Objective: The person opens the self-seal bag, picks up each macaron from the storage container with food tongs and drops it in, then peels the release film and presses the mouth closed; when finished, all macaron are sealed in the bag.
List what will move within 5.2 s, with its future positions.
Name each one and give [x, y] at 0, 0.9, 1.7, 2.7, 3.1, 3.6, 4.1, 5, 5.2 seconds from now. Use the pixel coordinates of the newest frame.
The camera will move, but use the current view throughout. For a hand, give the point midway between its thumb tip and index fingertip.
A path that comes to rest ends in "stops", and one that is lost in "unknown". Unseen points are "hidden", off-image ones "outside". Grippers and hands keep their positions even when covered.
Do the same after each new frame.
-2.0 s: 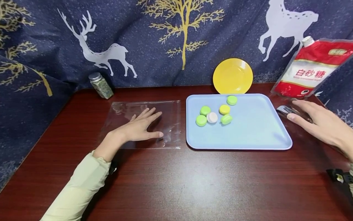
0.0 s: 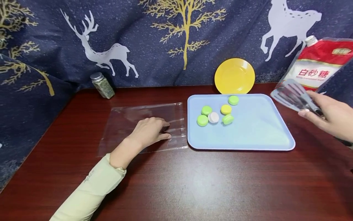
metal food tongs: [313, 109] [244, 122] [253, 122] [256, 118] [275, 113] [285, 114] [277, 120] [271, 124] [271, 123]
left hand: [170, 132] [171, 132] [170, 131] [170, 127] [169, 124] stops
right hand: [301, 102] [233, 120] [242, 121] [248, 118] [266, 115] [278, 115] [270, 124] [263, 128] [263, 127]

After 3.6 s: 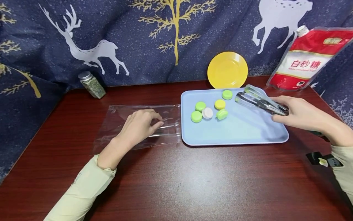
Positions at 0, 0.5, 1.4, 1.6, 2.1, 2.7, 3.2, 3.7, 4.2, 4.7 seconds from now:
metal food tongs: [276, 109] [267, 115] [262, 119] [261, 118] [252, 116] [214, 119] [207, 127] [201, 125] [188, 124] [179, 127]
green macaron: [222, 114] [222, 114] [219, 116] [219, 114] [208, 109] [172, 117] [171, 127] [166, 124] [155, 120] hidden
left hand: [162, 122] [162, 122] [161, 123] [161, 122] [159, 121] [159, 122] [160, 123] [160, 123] [155, 126] [158, 127]
right hand: [270, 108] [263, 118] [256, 122] [256, 122] [246, 120] [207, 122] [202, 130] [195, 128] [182, 127] [172, 127]

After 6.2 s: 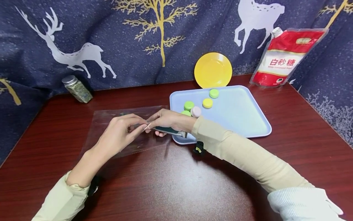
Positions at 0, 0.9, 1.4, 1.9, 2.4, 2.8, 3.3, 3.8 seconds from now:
metal food tongs: [156, 128] [221, 122] [237, 114] [245, 111] stops
left hand: [146, 126] [145, 125] [146, 127] [112, 131] [112, 129] stops
right hand: [144, 126] [216, 128] [232, 118] [240, 114] stops

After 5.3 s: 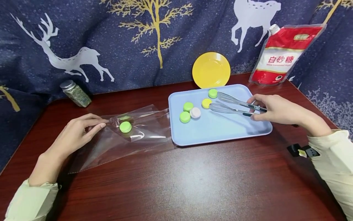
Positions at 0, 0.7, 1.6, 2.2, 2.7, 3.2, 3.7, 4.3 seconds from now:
metal food tongs: [253, 110] [256, 103] [250, 102] [250, 103] [250, 102] [251, 101] [248, 100] [240, 105]
green macaron: [213, 93] [213, 93] [213, 93] [213, 93] [213, 94] [213, 93] [208, 91] [196, 97]
right hand: [250, 112] [253, 104] [247, 101] [249, 105] [249, 103] [250, 102] [248, 102] [239, 108]

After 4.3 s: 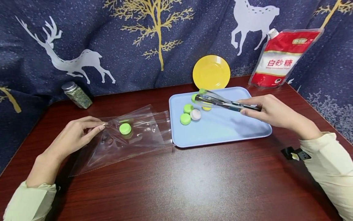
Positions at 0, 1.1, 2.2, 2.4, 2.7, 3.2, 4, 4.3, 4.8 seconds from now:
metal food tongs: [240, 107] [207, 123] [192, 123] [197, 122] [215, 118] [241, 104] [248, 106] stops
green macaron: [196, 98] [165, 125] [133, 133] stops
right hand: [240, 110] [207, 124] [191, 124] [197, 122] [214, 118] [240, 105] [248, 108] stops

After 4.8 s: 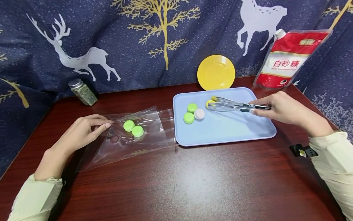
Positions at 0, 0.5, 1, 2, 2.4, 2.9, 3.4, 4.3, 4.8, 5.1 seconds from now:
metal food tongs: [252, 108] [251, 107] [250, 106] [219, 117] [204, 123] [194, 127] [182, 131] [162, 134] stops
yellow macaron: [211, 104] [210, 103] [209, 101] [175, 119] [165, 128] [156, 133] [144, 140] [124, 141] stops
right hand: [251, 110] [252, 109] [251, 108] [218, 119] [206, 123] [194, 128] [183, 131] [163, 132] stops

